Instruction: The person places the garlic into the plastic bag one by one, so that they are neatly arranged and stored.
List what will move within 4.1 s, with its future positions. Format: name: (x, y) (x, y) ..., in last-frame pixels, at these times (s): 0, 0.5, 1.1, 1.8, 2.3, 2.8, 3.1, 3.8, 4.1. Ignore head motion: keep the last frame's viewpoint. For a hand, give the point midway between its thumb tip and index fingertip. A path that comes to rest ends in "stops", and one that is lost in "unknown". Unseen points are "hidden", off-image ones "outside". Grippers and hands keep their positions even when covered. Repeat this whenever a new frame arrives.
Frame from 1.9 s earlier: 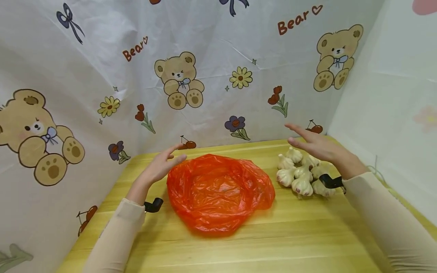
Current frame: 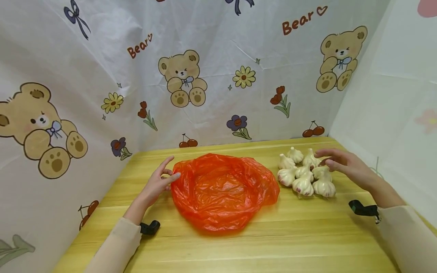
red plastic bag: (221, 192) (222, 191) (219, 191) (223, 187) (226, 188) (224, 187) (221, 184) (218, 181) (217, 180)
left hand: (179, 165) (183, 171) (180, 169) (181, 170) stops
right hand: (325, 159) (327, 165) (326, 170) (324, 173) (325, 178) (326, 181) (327, 183) (326, 188) (326, 190)

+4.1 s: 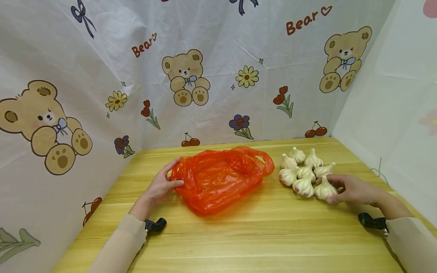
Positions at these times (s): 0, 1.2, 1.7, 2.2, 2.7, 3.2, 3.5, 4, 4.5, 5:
red plastic bag: (219, 179) (224, 182) (224, 182) (225, 183) (226, 183) (225, 184) stops
white garlic bulb: (325, 190) (318, 173) (306, 164) (275, 152) (251, 143) (231, 142) (222, 145) (217, 154) (216, 161) (214, 167)
left hand: (185, 170) (191, 172) (191, 172) (191, 173) stops
right hand: (328, 190) (320, 176) (306, 166) (275, 156) (251, 147) (230, 146) (221, 149) (216, 157) (215, 164) (213, 171)

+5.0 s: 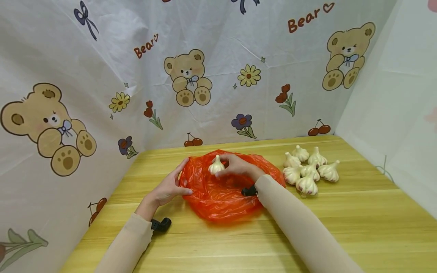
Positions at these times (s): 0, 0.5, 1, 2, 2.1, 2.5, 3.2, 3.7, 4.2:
right hand: (216, 171) (216, 173) (216, 175) (222, 157) (224, 156) (237, 154) (255, 164) (270, 166) (287, 167)

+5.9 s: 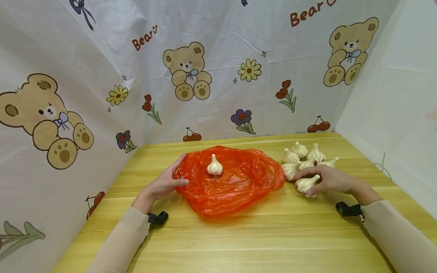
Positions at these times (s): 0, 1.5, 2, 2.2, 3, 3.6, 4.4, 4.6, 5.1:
white garlic bulb: (306, 185) (303, 178) (299, 165) (294, 160) (262, 147) (239, 143) (230, 154) (230, 156) (232, 160)
right hand: (305, 187) (302, 183) (298, 168) (292, 163) (259, 152) (236, 146) (228, 158) (229, 161) (231, 164)

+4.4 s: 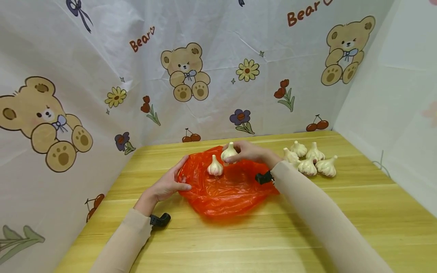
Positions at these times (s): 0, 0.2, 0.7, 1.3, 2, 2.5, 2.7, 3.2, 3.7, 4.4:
white garlic bulb: (229, 154) (230, 156) (231, 160) (231, 166) stops
right hand: (227, 158) (229, 161) (230, 164) (230, 168) (230, 166) (232, 159) (234, 156) (244, 152) (261, 152) (292, 154)

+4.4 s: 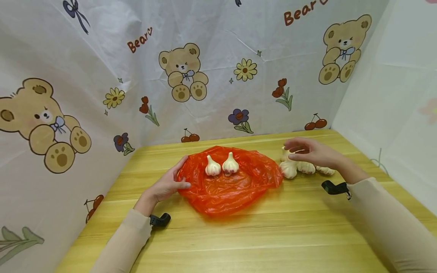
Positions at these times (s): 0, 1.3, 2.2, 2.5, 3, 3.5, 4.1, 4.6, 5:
white garlic bulb: (326, 169) (326, 169) (326, 168) (326, 168) (329, 158) (322, 150) (305, 147) (287, 146) (275, 146)
right hand: (290, 152) (328, 157) (325, 170) (326, 171) (329, 161) (321, 152) (304, 150) (287, 149) (275, 149)

